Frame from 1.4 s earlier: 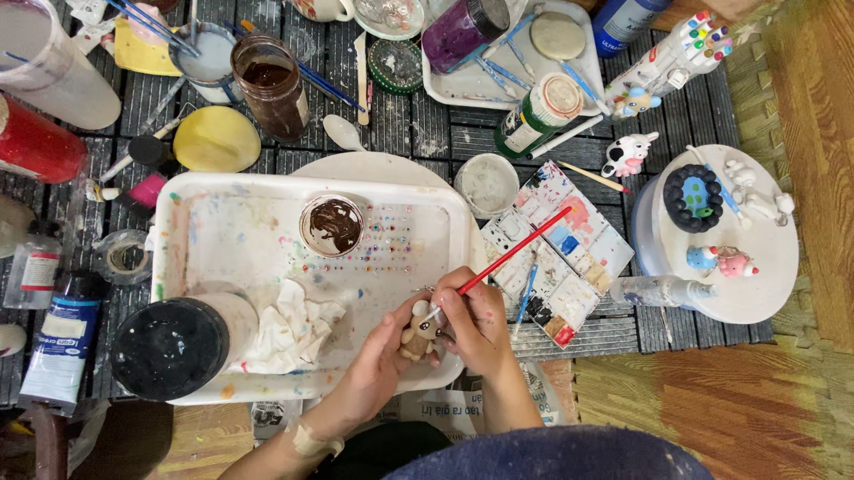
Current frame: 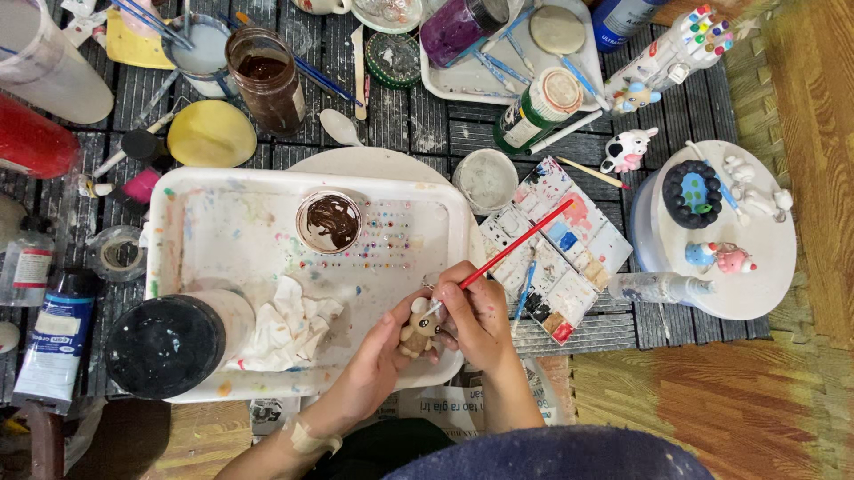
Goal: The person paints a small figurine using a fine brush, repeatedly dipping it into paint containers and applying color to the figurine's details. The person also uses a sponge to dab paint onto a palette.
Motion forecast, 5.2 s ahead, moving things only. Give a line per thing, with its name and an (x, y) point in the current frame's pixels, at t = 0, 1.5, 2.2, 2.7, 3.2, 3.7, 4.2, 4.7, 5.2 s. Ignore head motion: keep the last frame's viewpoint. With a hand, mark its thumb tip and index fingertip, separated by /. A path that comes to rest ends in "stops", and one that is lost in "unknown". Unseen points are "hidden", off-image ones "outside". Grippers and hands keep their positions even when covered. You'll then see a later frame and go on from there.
small brown bear figurine keychain: (420, 331) (399, 314) stops
red fine paintbrush: (502, 255) (473, 394) (420, 400) (421, 390) stops
left hand: (388, 313)/(435, 294) (352, 300)/(403, 273) (345, 303)/(399, 273) stops
right hand: (449, 286)/(441, 298) (453, 378)/(464, 373) (391, 362)/(413, 371) (394, 351)/(417, 358) stops

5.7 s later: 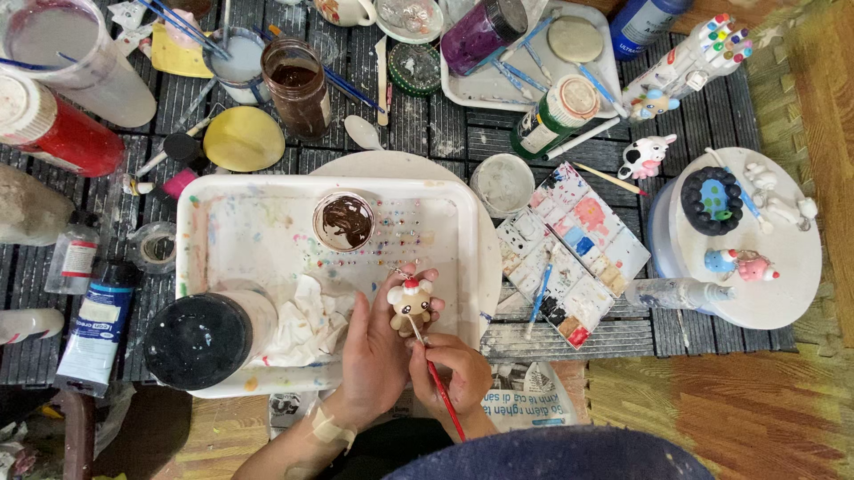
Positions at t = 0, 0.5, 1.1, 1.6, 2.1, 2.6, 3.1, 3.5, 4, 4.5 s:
small brown bear figurine keychain: (411, 305) (408, 305) (394, 306) (391, 305) (391, 310) (395, 307) (396, 303) (397, 304) (390, 315) (387, 317)
red fine paintbrush: (436, 379) (474, 377) (485, 394) (457, 424) stops
large paint-stained white tray: (328, 281) (328, 281) (329, 290) (327, 305) stops
left hand: (356, 292)/(413, 268) (359, 290)/(411, 267) (365, 295)/(391, 278) (363, 292)/(393, 284) (363, 294)/(396, 289) (367, 292)/(396, 284) (370, 293)/(398, 275) (368, 296)/(403, 281) (363, 297)/(396, 283) (360, 298)/(388, 285)
right hand: (412, 341)/(431, 346) (457, 349)/(474, 351) (471, 363)/(461, 355) (447, 387)/(443, 378) (441, 387)/(437, 375) (446, 408)/(441, 376) (445, 402)/(439, 378) stops

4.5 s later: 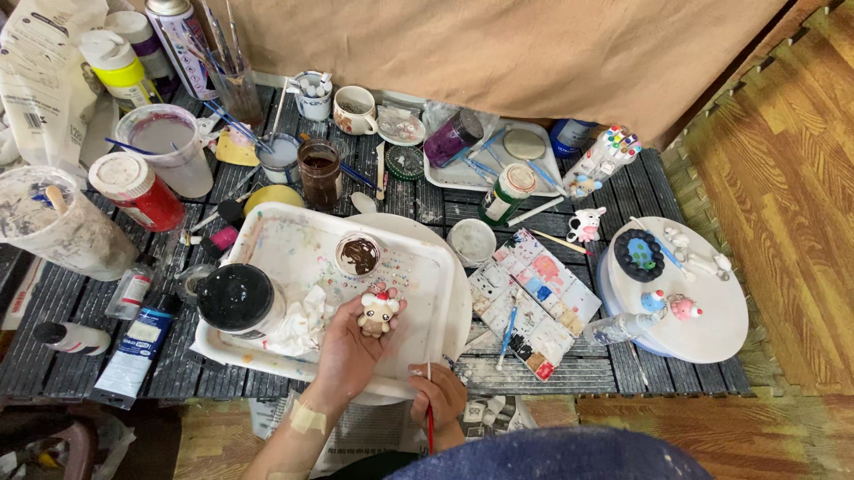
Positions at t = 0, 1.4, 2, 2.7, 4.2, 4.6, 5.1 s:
small brown bear figurine keychain: (378, 315) (362, 306) (367, 305) (396, 306) (398, 331) (403, 326) (399, 336)
red fine paintbrush: (430, 412) (428, 412) (427, 410) (421, 358) (423, 368) (431, 354) (423, 357)
left hand: (358, 297)/(379, 290) (338, 295)/(359, 280) (343, 295)/(365, 282) (367, 302)/(402, 286) (350, 291)/(376, 279) (349, 298)/(368, 283) (340, 301)/(362, 285)
right hand: (421, 387)/(416, 379) (418, 384)/(414, 378) (419, 384)/(414, 377) (395, 344)/(436, 322) (384, 370)/(414, 315) (394, 364)/(416, 312) (388, 373)/(419, 321)

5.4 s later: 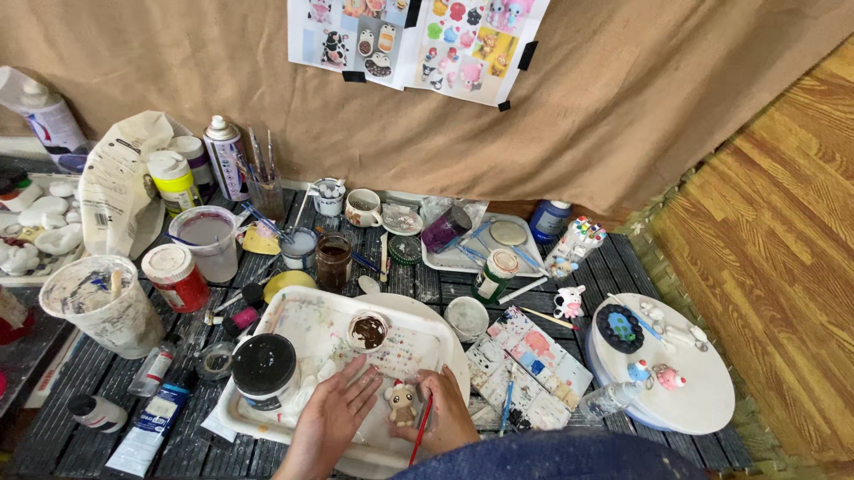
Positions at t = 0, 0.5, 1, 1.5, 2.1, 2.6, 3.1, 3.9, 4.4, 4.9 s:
red fine paintbrush: (423, 424) (450, 419) (475, 415) (474, 385) (343, 224) (322, 206) (318, 207) hidden hidden hidden
left hand: (335, 374)/(365, 360) (336, 408)/(350, 379) (335, 408)/(340, 431) (348, 429)/(354, 415) (184, 371)/(202, 365) (205, 359)/(215, 353) (219, 341)/(227, 335) (253, 283)/(241, 266) (258, 287)/(247, 264) (251, 303)/(237, 285)
right hand: (390, 437)/(420, 385) (418, 406)/(431, 387) (485, 391)/(461, 397) (459, 373)/(451, 360) (330, 224)/(339, 221) (311, 210)/(319, 206) (313, 209)/(317, 205) (311, 224)/(320, 190) (473, 370)/(476, 353) (482, 392)/(483, 382)

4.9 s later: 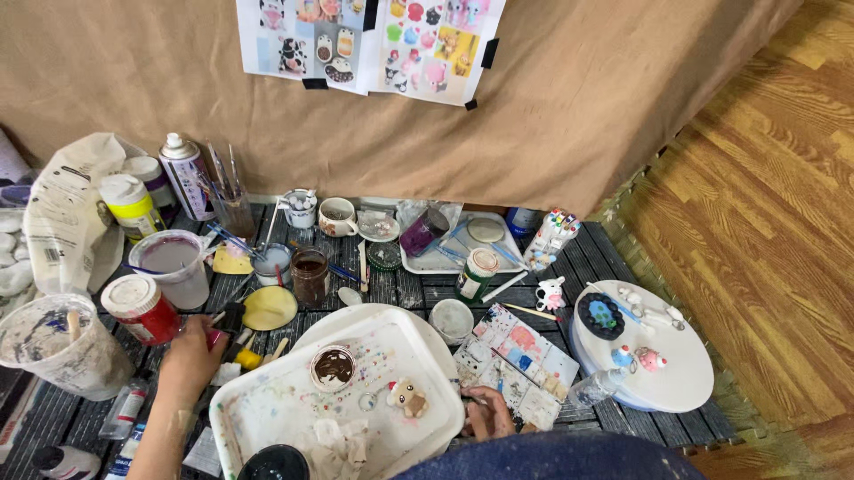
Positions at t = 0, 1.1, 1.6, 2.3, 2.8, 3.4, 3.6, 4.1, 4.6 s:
small pink paint pot: (212, 337) (337, 442) (458, 475) (445, 476) (465, 460) (478, 459) (479, 463) (477, 460) (495, 450)
small black paint pot cap: hidden (365, 443) hidden hidden hidden hidden hidden (496, 455) (513, 447)
left hand: (225, 336)/(207, 319) (342, 460)/(327, 422) outside (444, 475)/(449, 478) (461, 473)/(467, 450) (475, 470)/(484, 448) (477, 475)/(486, 453) (485, 467)/(479, 451) (500, 471)/(500, 432)
right hand: (473, 403)/(474, 391) (479, 417)/(476, 412) (467, 456)/(452, 449) (461, 465)/(453, 458) (479, 448)/(472, 441) (487, 448)/(481, 437) (494, 449)/(489, 437) (505, 450)/(501, 435) (503, 462)/(520, 437)

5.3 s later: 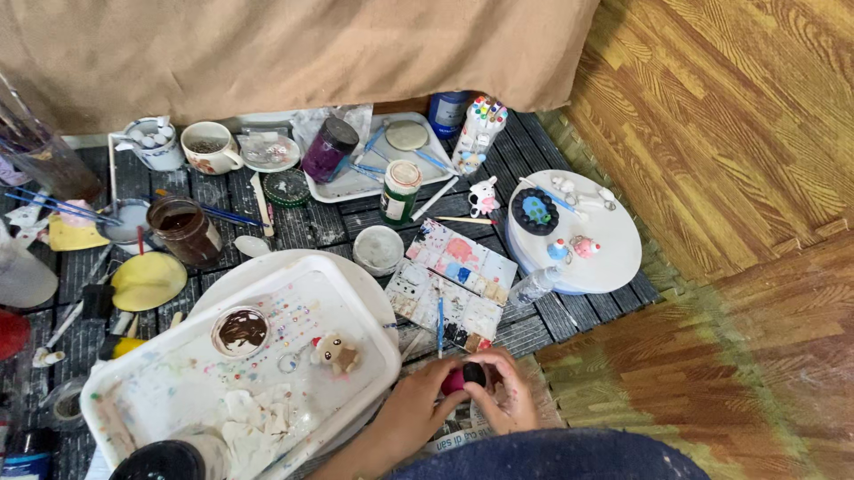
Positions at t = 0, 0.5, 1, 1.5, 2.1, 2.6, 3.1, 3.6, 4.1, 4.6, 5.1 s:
small pink paint pot: (455, 381) (456, 375) (442, 389) (430, 387) (425, 385) (431, 363) (431, 370) stops
small black paint pot cap: (474, 375) (526, 338) (512, 327) stops
blue sculpting tool with white tips: (440, 324) (440, 324) (440, 324) (440, 324) (440, 325) (491, 351) (509, 342) (515, 359) (468, 328) (441, 299) (435, 295)
left hand: (465, 393)/(457, 360) (457, 391)/(452, 364) (447, 406)/(439, 373) (431, 406)/(427, 380) (427, 401)/(424, 372) (434, 376)/(429, 352) (434, 398)/(424, 350) (428, 390)/(426, 353) stops
right hand: (465, 385)/(466, 358) (522, 352)/(530, 327) (507, 336)/(520, 317) (433, 352)/(441, 339) (437, 356)/(450, 339) (487, 386)/(496, 368) (498, 384)/(491, 375) (499, 395)/(490, 387) (461, 344)/(461, 340) (436, 328)/(433, 316) (436, 330)/(431, 317)

